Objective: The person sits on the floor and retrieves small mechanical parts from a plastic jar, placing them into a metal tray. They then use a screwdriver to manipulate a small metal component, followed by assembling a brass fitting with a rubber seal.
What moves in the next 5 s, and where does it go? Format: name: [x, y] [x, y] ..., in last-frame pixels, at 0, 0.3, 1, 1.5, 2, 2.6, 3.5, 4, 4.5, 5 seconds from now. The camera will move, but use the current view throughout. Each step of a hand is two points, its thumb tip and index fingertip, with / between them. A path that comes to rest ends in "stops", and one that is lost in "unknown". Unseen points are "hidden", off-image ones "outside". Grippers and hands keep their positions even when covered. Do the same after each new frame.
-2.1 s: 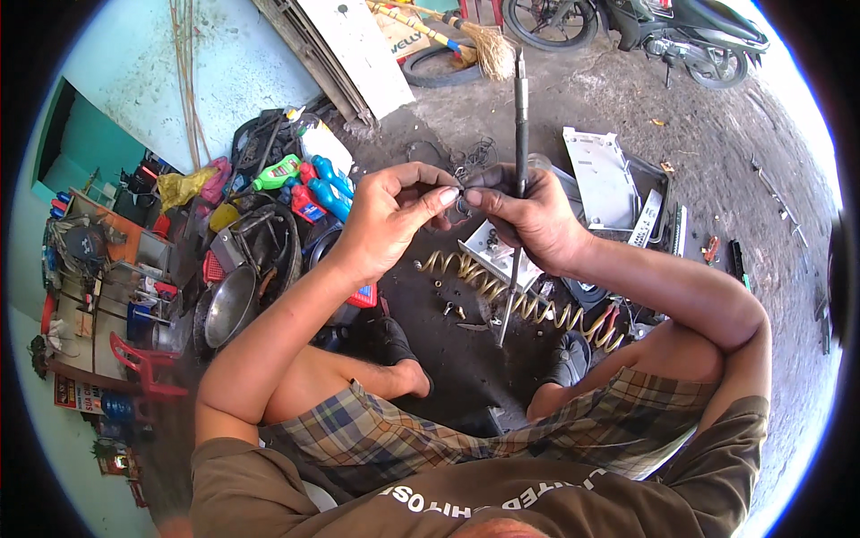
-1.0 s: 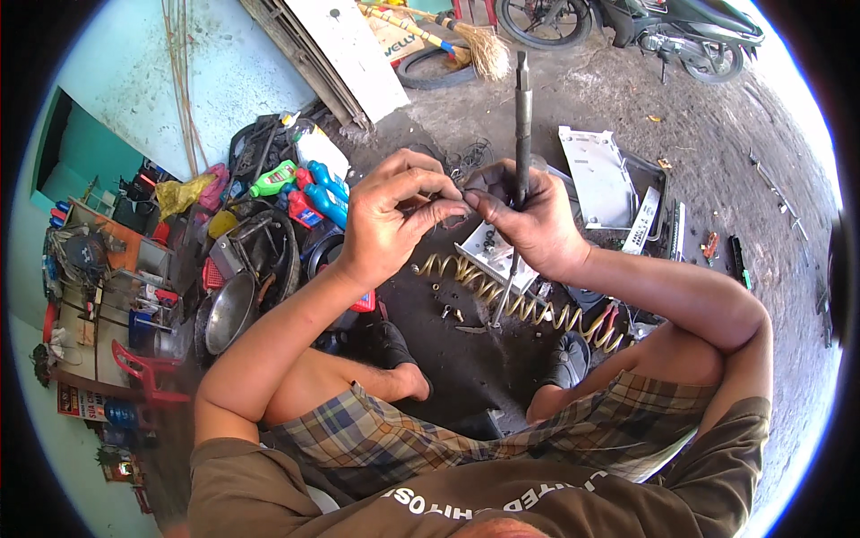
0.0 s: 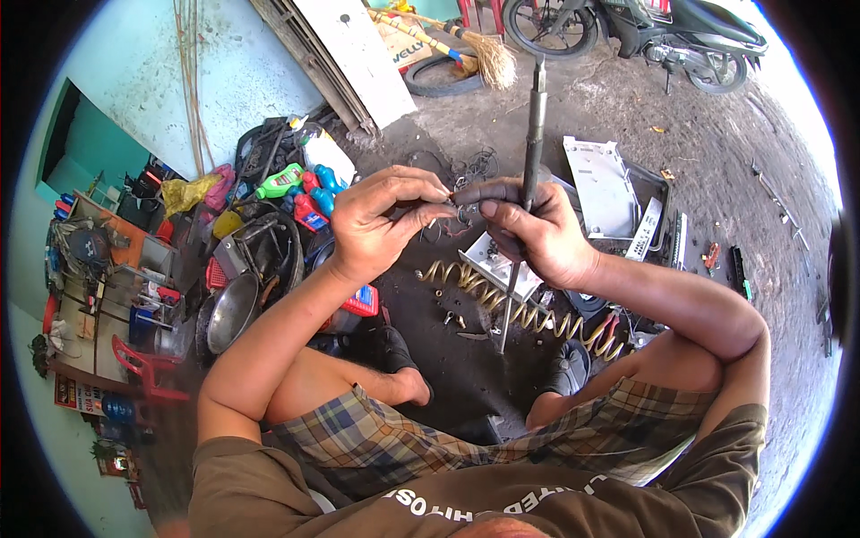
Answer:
long T-handle screwdriver: [528, 195] [529, 196] [527, 201] [514, 203] [520, 201] [519, 202] [506, 215] [516, 208] stops
small metal lock part with keys: [464, 210] [459, 209] [458, 211] [467, 211] [464, 210] [463, 207] [455, 228] [460, 217] stops
left hand: [443, 213]/[437, 193] [442, 214]/[436, 193] [444, 211]/[437, 197] [454, 223]/[452, 205] [448, 217]/[452, 202] [449, 217]/[453, 192] [444, 232]/[474, 167] [445, 225]/[469, 169] [459, 226]/[465, 152] [457, 227]/[448, 140]
right hand: [485, 210]/[463, 203] [479, 213]/[461, 204] [496, 199]/[464, 199] [472, 211]/[467, 209] [471, 213]/[461, 211] [473, 208]/[458, 203] [464, 232]/[455, 226] [470, 218]/[456, 215] stops

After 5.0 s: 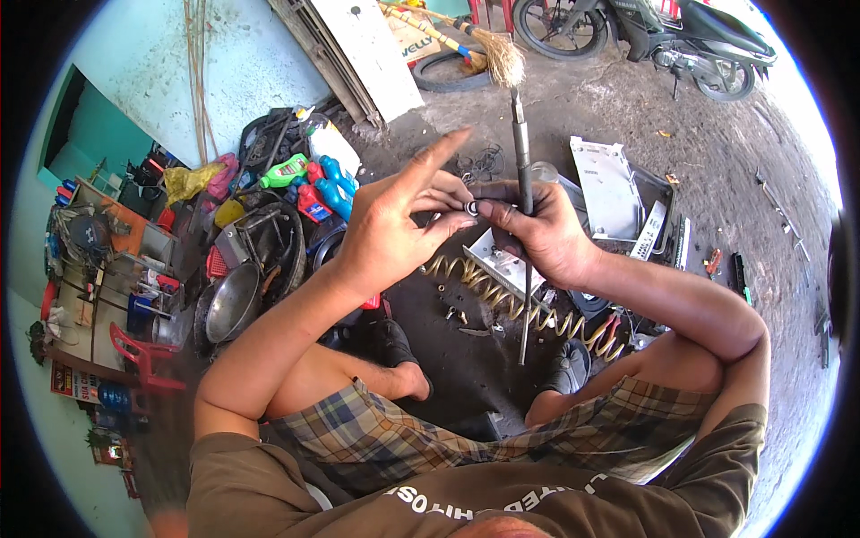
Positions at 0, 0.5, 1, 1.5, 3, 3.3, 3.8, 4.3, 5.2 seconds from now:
left hand: [467, 220]/[462, 131] [459, 207]/[452, 170] [459, 212]/[460, 191] [462, 213]/[464, 201] [458, 215]/[460, 202] [462, 216]/[464, 203] [463, 214]/[466, 197] [458, 216]/[460, 195] [454, 209]/[456, 196]

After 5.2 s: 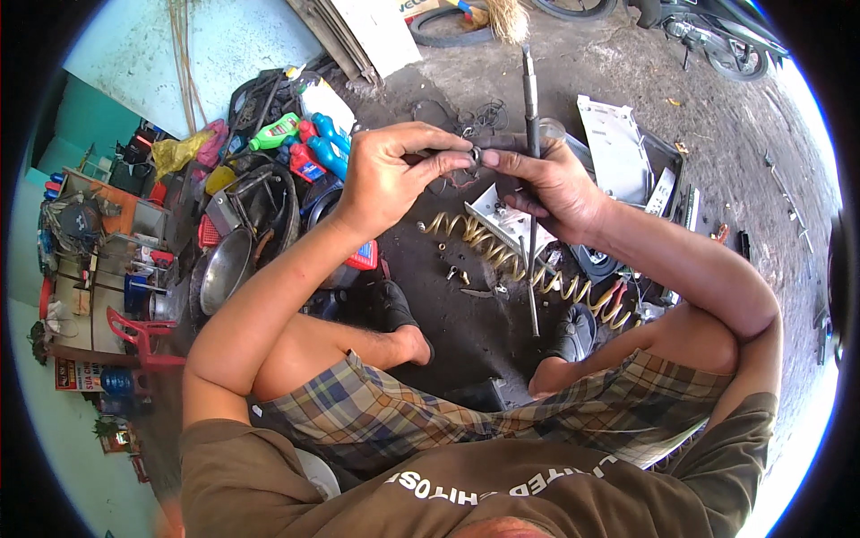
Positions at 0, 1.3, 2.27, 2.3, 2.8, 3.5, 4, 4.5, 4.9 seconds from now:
long T-handle screwdriver: [533, 153] [449, 319] [463, 320] stops
small metal lock part with keys: [476, 156] [452, 137] [442, 143] [445, 141] [450, 140] [458, 43] [465, 123] [467, 125] [473, 128]
small brass cylinder fitting: [464, 276] [464, 276] [468, 217] [468, 214] [471, 161] [495, 25] [482, 110] [478, 117] [482, 120]
left hand: [462, 161]/[464, 147] [448, 136]/[451, 136] [438, 145]/[443, 146] [439, 146]/[443, 147] [442, 128]/[449, 127] [447, 42]/[454, 29] [459, 123]/[465, 107] [460, 128]/[467, 114] [464, 130]/[469, 120]
right hand: [486, 156]/[480, 161] [461, 328]/[464, 317] [444, 256]/[444, 253] [445, 257]/[444, 254] [477, 162]/[473, 170] [505, 23]/[483, 31] [497, 116]/[478, 107] [487, 122]/[469, 113] [493, 126]/[477, 119]

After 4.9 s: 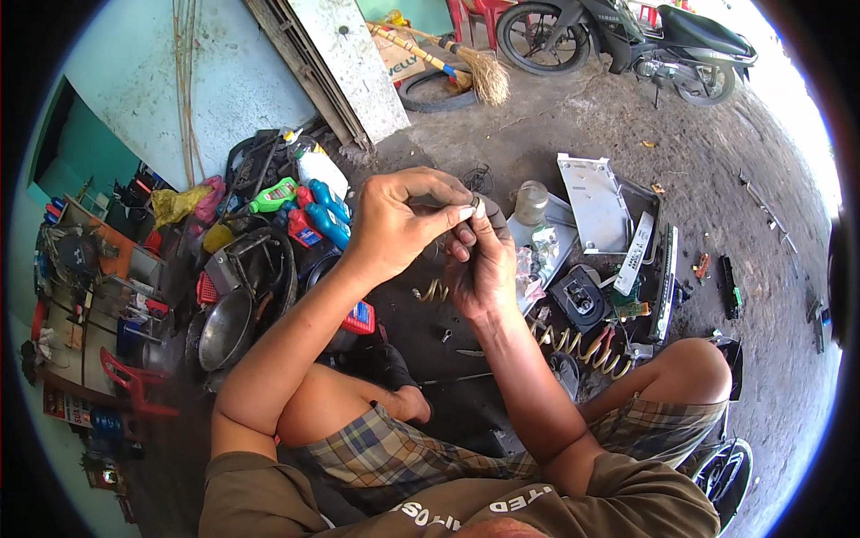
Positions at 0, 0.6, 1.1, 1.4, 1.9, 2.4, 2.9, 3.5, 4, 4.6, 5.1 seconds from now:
small metal lock part with keys: [468, 208] [461, 212] [458, 211] [459, 207] [467, 218] [460, 228] [455, 234] stops
small brass cylinder fitting: [476, 203] [472, 204] [468, 206] [471, 204] [508, 226] [508, 235] [503, 238] [508, 240] stops
left hand: [460, 211]/[464, 202] [463, 214]/[463, 206] [460, 218]/[458, 200] [460, 212]/[455, 195] [459, 217]/[458, 206] [451, 234]/[455, 226] [445, 240]/[447, 233] [442, 242]/[449, 237] stops
right hand: [484, 204]/[469, 198] [480, 203]/[470, 199] [471, 202]/[459, 201] [478, 199]/[462, 203] [473, 219]/[473, 209] [466, 237]/[468, 226] [462, 248]/[464, 235] [464, 249]/[465, 232] [461, 249]/[463, 234] [461, 247]/[462, 237] [465, 245]/[466, 229]

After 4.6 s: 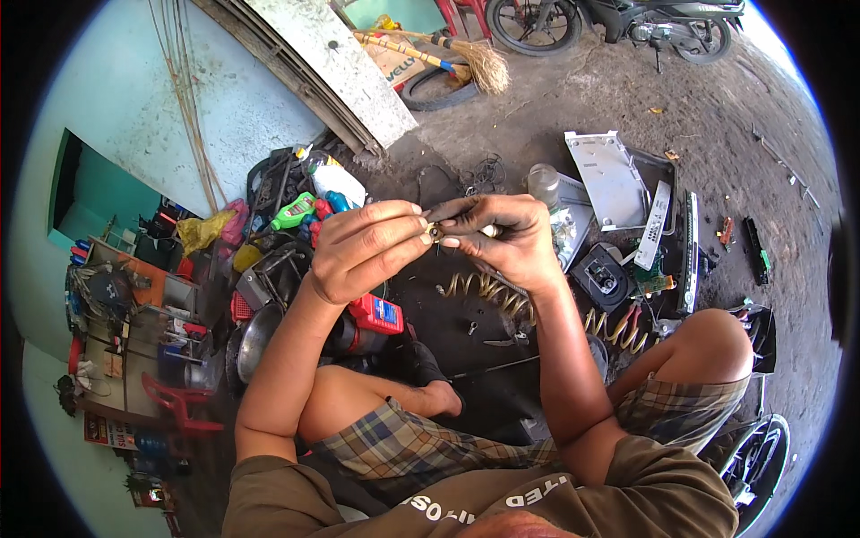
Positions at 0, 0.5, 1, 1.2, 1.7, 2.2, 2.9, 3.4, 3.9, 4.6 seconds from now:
left hand: [420, 240]/[424, 236] [422, 235]/[427, 233] [429, 242]/[427, 231] [428, 236]/[423, 227] [438, 228]/[430, 218] stops

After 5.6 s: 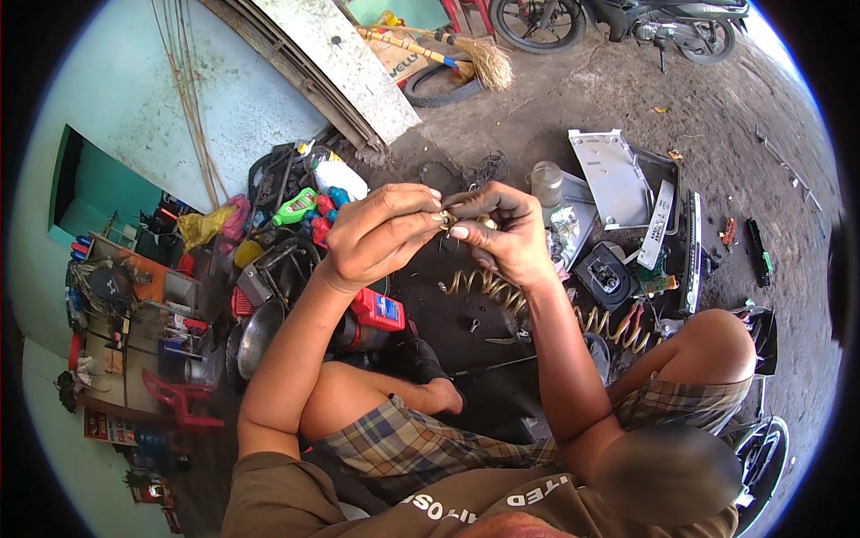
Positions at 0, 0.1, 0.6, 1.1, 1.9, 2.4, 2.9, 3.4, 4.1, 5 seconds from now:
small metal lock part with keys: [445, 221] [444, 221] [447, 219] [445, 202] [440, 196] [432, 189] [436, 196] [441, 206] [458, 207] [433, 146]
small brass cylinder fitting: [489, 223] [488, 223] [488, 221] hidden hidden [455, 188] [445, 198] [449, 201] [463, 200] [431, 139]
left hand: [438, 221]/[435, 215] [436, 221]/[434, 216] [437, 223]/[441, 217] [445, 208]/[441, 190] [439, 202]/[435, 185] [432, 195]/[425, 181] [432, 203]/[430, 190] [434, 203]/[435, 196] [449, 206]/[455, 200] [425, 156]/[429, 142]
right hand: [451, 229]/[458, 219] [451, 230]/[458, 220] [449, 224]/[453, 212] [467, 182]/[459, 190] [471, 193]/[460, 188] [453, 197]/[445, 186] [448, 208]/[442, 195] [446, 212]/[451, 204] [469, 209]/[470, 193] [435, 142]/[432, 131]

